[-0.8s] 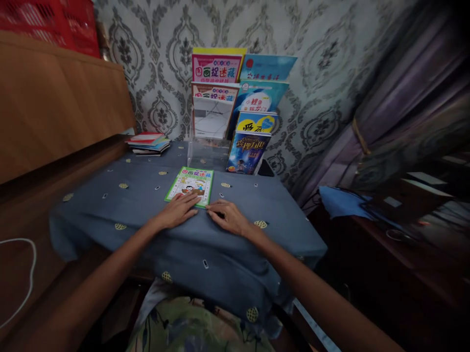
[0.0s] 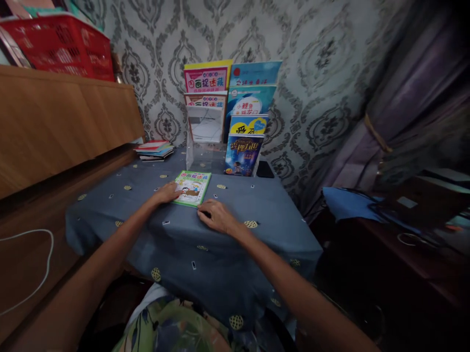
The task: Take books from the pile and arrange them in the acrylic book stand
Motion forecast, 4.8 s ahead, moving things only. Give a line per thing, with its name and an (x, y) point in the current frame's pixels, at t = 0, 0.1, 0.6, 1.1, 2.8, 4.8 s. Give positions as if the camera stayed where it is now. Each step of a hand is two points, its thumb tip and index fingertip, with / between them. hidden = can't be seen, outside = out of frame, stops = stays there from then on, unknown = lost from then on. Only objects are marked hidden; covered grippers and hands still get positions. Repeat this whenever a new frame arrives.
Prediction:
green cartoon picture book: (189, 188) (189, 188) (190, 188) (190, 188) (193, 175) (209, 111)
left hand: (182, 191)/(178, 189) (183, 187)/(179, 185) (184, 177)/(179, 176) (183, 173)/(181, 176) (184, 163)/(184, 163) unknown
right hand: (198, 213)/(197, 216) (198, 213)/(198, 217) (201, 211)/(196, 209) (207, 196)/(203, 190) (205, 170)/(205, 174) (221, 115)/(220, 112)

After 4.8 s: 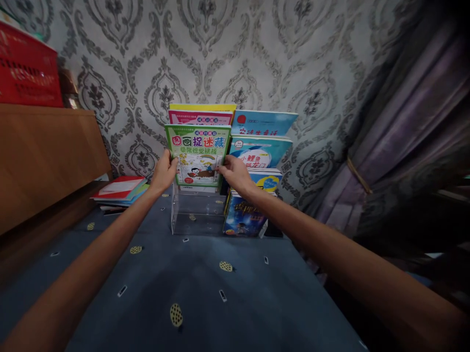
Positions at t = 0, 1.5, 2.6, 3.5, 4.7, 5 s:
right hand: (216, 166)/(215, 162) (222, 156)/(222, 134) (215, 169)/(220, 154) (216, 176)/(217, 159) (207, 146)/(208, 125) (210, 149)/(212, 129)

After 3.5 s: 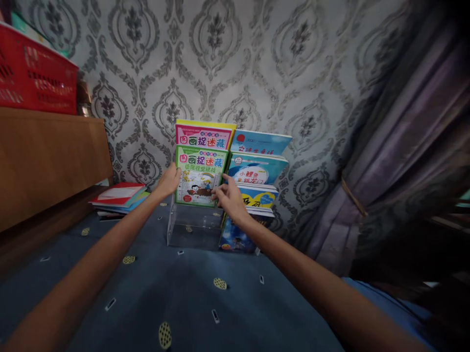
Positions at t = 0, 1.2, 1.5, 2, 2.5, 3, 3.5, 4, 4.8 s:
left hand: (179, 169)/(180, 169) (182, 143)/(180, 144) (194, 134)/(195, 139) (190, 133)/(196, 137) (181, 128)/(195, 133) (182, 136)/(190, 138) stops
right hand: (215, 189)/(217, 172) (208, 160)/(210, 140) (211, 163)/(213, 144) (212, 165)/(214, 144) (215, 166)/(213, 144) (216, 169)/(215, 146) (218, 168)/(219, 144) (220, 172)/(221, 147) (214, 186)/(218, 172)

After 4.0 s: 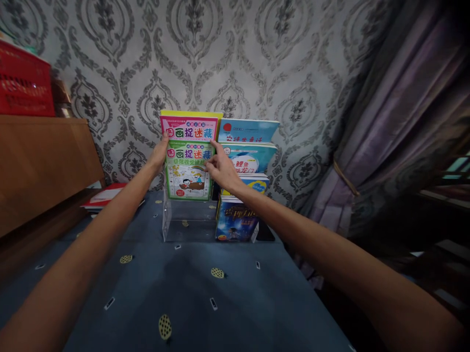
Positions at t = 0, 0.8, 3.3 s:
right hand: (208, 165)/(207, 139) (204, 180)/(207, 165) (169, 277)/(168, 256)

